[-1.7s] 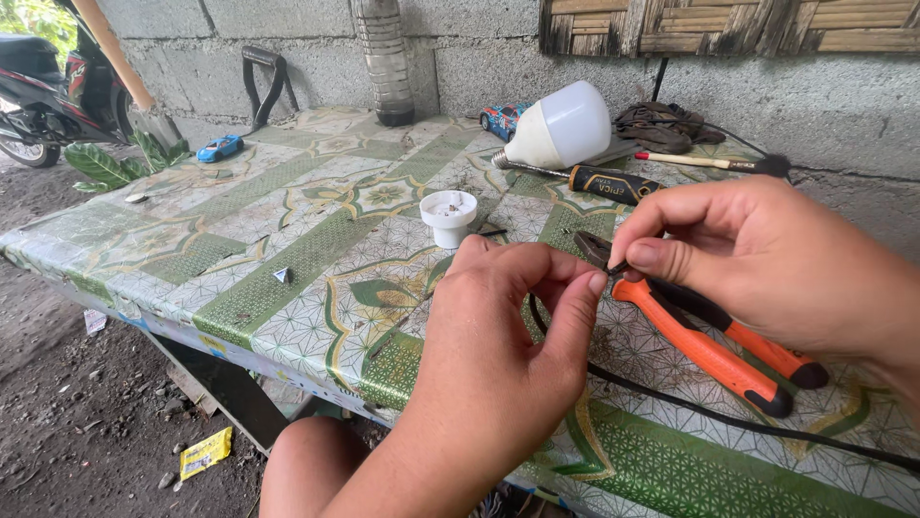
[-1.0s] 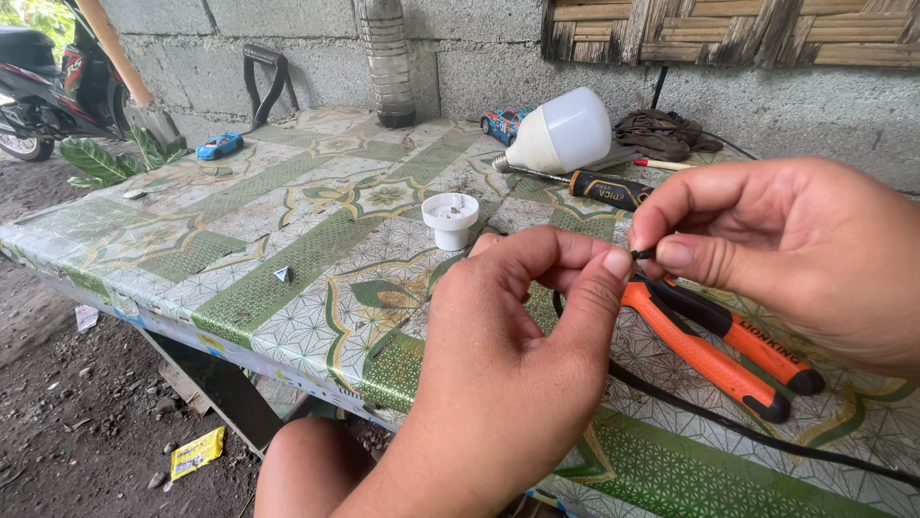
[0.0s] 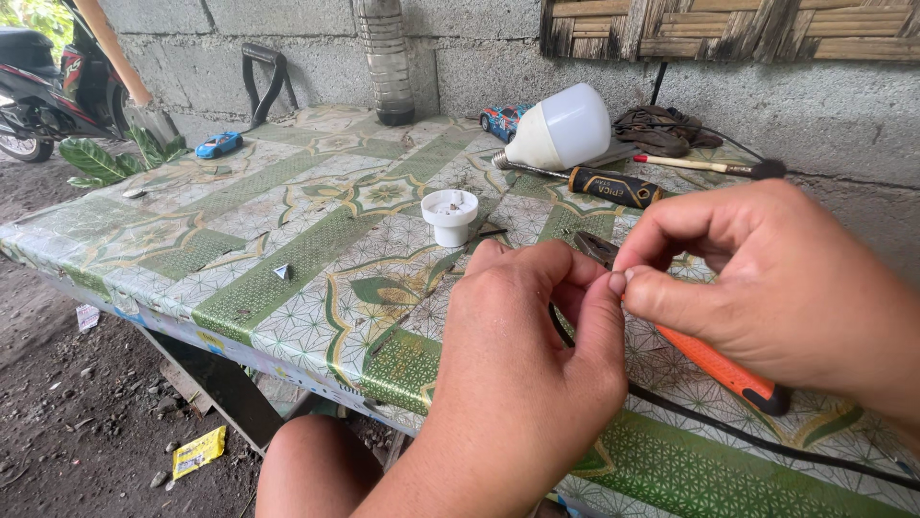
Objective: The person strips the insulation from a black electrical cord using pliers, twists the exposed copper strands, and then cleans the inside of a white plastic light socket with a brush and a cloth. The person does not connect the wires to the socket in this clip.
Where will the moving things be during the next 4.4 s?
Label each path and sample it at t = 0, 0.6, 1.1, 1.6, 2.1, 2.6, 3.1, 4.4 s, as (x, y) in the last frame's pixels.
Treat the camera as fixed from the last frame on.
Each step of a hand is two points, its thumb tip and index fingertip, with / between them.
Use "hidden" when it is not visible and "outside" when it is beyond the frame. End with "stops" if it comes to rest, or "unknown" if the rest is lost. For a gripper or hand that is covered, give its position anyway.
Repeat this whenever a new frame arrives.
black electrical cord: (664, 404) (659, 413) (664, 415) (635, 400) (634, 398) (634, 437) (629, 439) (631, 426)
left hand: (614, 291)/(601, 303) (601, 308)/(588, 313) (598, 310)/(597, 312) (587, 302)/(572, 300) (583, 304)/(572, 296) (612, 286)/(594, 265) (588, 276)/(586, 285) (581, 283)/(579, 308)
right hand: (628, 293)/(625, 282) (606, 302)/(621, 300) (616, 309)/(653, 284) (620, 307)/(600, 290) (634, 246)/(611, 256) (638, 272)/(620, 279) (621, 283)/(615, 279) (616, 287)/(604, 280)

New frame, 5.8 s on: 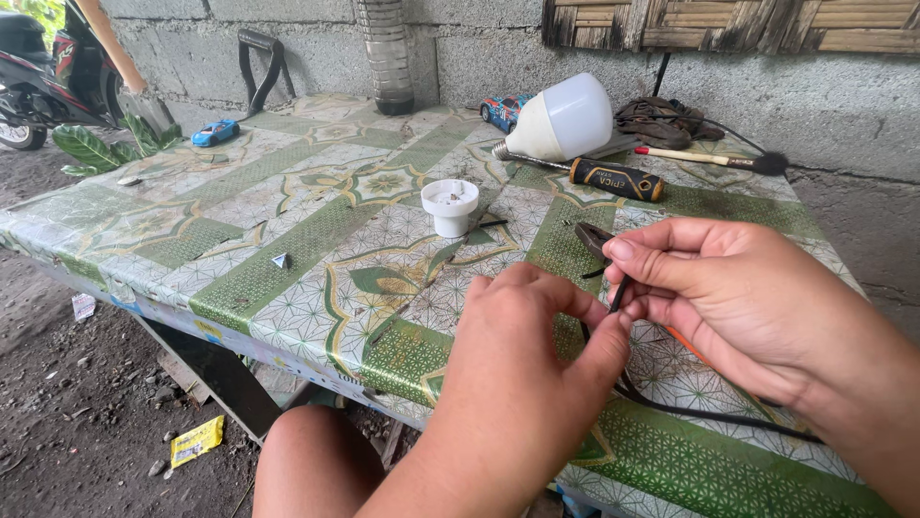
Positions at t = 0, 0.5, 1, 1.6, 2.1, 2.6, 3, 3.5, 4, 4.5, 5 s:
black electrical cord: (654, 407) (638, 357) (639, 387) (645, 404) (643, 401) (650, 404) (656, 403) (651, 393) (654, 408) (658, 402) (659, 411)
left hand: (619, 334)/(598, 328) (565, 288)/(559, 269) (590, 297)/(584, 301) (598, 312)/(584, 329) (591, 304)/(583, 314) (591, 305)/(586, 321) (591, 309)/(590, 314) (593, 302)/(592, 312) (610, 298)/(597, 311) (608, 298)/(600, 324) (610, 309)/(602, 329)
right hand: (628, 244)/(613, 256) (630, 260)/(615, 255) (615, 301)/(611, 297) (647, 309)/(636, 298) (636, 292)/(631, 286) (618, 316)/(608, 291) (605, 312)/(607, 306) (611, 304)/(622, 296) (623, 282)/(607, 276) (639, 271)/(614, 266) (643, 267)/(636, 290)

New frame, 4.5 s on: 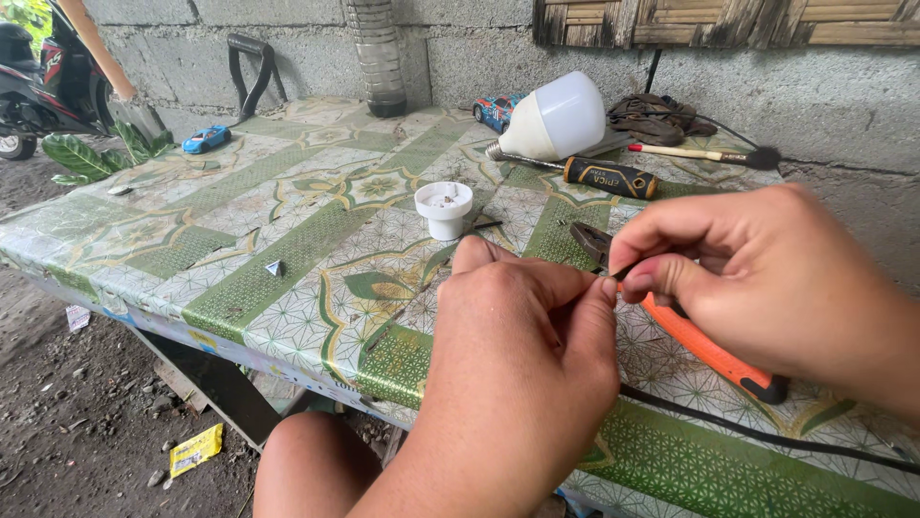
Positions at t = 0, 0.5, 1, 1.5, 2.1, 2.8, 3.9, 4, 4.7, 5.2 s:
black electrical cord: (655, 403) (657, 412) (646, 410) (658, 409) (662, 413) (644, 411) (629, 399) (627, 397) (637, 400) (646, 410)
left hand: (602, 299)/(594, 325) (604, 311)/(596, 331) (601, 304)/(595, 302) (590, 312)/(604, 297) (589, 316)/(603, 307) (587, 335)/(588, 321) (570, 306)/(562, 320) (576, 300)/(566, 312) (594, 307)/(600, 291) (612, 310)/(608, 297)
right hand: (634, 270)/(609, 265) (638, 265)/(631, 288) (624, 298)/(605, 282) (606, 307)/(613, 293) (610, 297)/(615, 283) (622, 293)/(614, 294) (672, 235)/(646, 220) (652, 249)/(640, 244) (621, 282)/(617, 282) (644, 286)/(642, 282)

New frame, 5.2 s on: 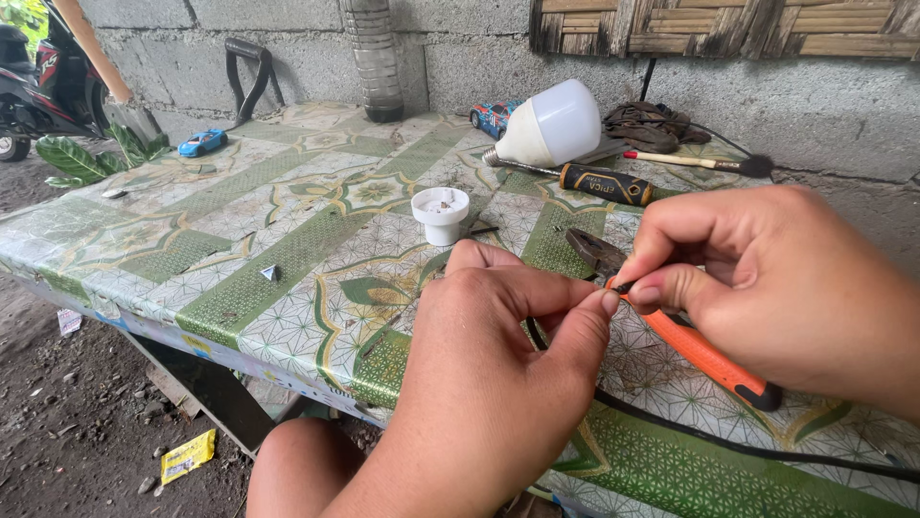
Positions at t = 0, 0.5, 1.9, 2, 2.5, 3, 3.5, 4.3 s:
left hand: (602, 314)/(598, 301) (595, 290)/(616, 314) (604, 299)/(595, 287) (594, 299)/(592, 290) (605, 323)/(599, 312) (577, 309)/(563, 321) (580, 300)/(578, 299) (594, 299)/(590, 306)
right hand: (634, 291)/(633, 288) (641, 264)/(640, 296) (631, 278)/(620, 275) (631, 287)/(624, 275) (626, 312)/(628, 294) (607, 309)/(587, 294) (637, 281)/(619, 268) (631, 290)/(616, 278)

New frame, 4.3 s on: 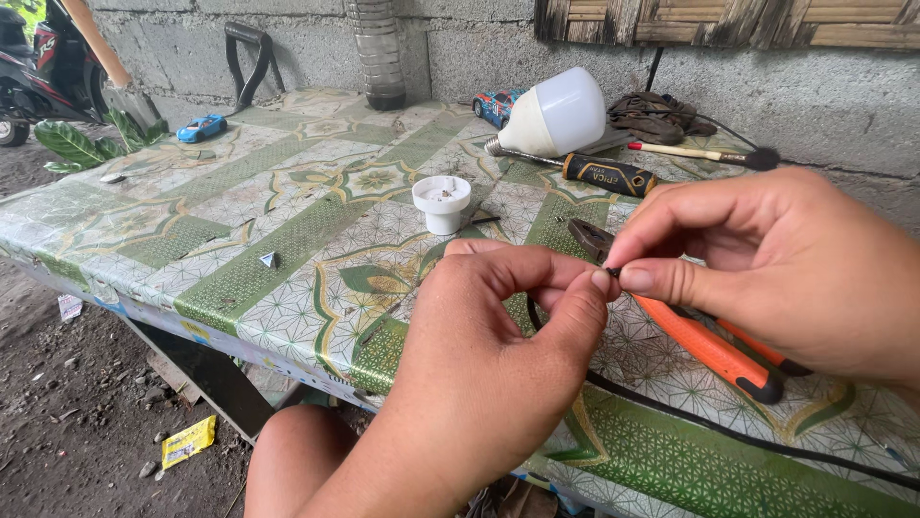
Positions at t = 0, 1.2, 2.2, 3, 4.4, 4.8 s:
black electrical cord: (632, 396) (640, 425) (628, 408) (625, 430) (616, 395) (609, 407)
left hand: (602, 288)/(597, 295) (614, 309)/(577, 374) (602, 294)/(611, 335) (607, 326)/(599, 337) (578, 297)/(561, 320) (591, 299)/(557, 319)
right hand: (638, 280)/(623, 268) (655, 317)/(644, 301) (649, 275)/(650, 296) (644, 320)/(641, 299) (613, 272)/(592, 268) (623, 305)/(620, 293)

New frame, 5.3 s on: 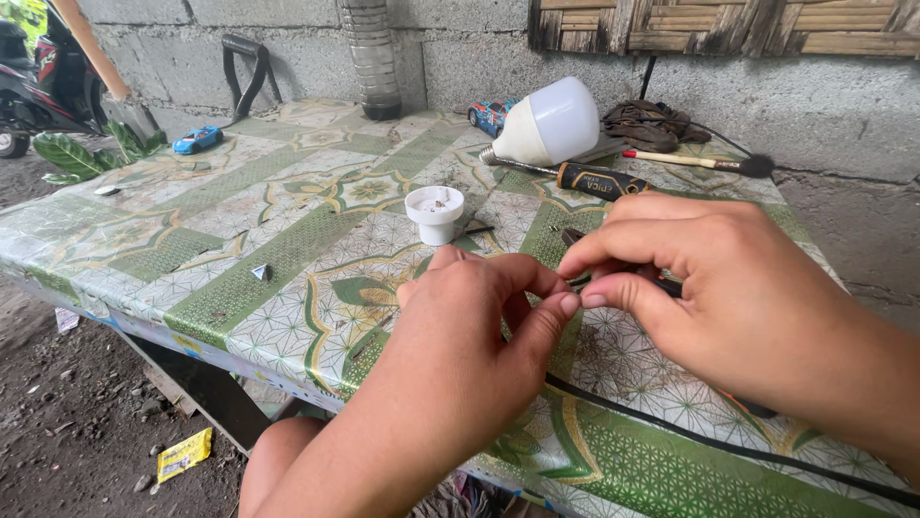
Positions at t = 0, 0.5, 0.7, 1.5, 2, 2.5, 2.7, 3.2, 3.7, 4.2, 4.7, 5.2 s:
black electrical cord: (601, 401) (576, 393) (570, 393) (571, 399) (573, 397) (569, 393) (574, 396) (576, 397) stops
left hand: (585, 295)/(567, 293) (546, 309)/(545, 327) (520, 304)/(517, 318) (531, 326)/(527, 332) (533, 321)/(532, 323) (536, 324)/(533, 321) (538, 327)/(535, 324) (535, 325)/(535, 320) (539, 340)/(539, 329) stops
right hand: (603, 292)/(583, 270) (580, 291)/(582, 285) (606, 274)/(606, 266) (529, 323)/(523, 327) (544, 302)/(536, 293) (566, 301)/(589, 322) (568, 312)/(573, 312) (566, 292)/(595, 321) (562, 322)/(559, 332) (576, 329)/(592, 323) (584, 314)/(584, 319) (583, 301)/(566, 311)

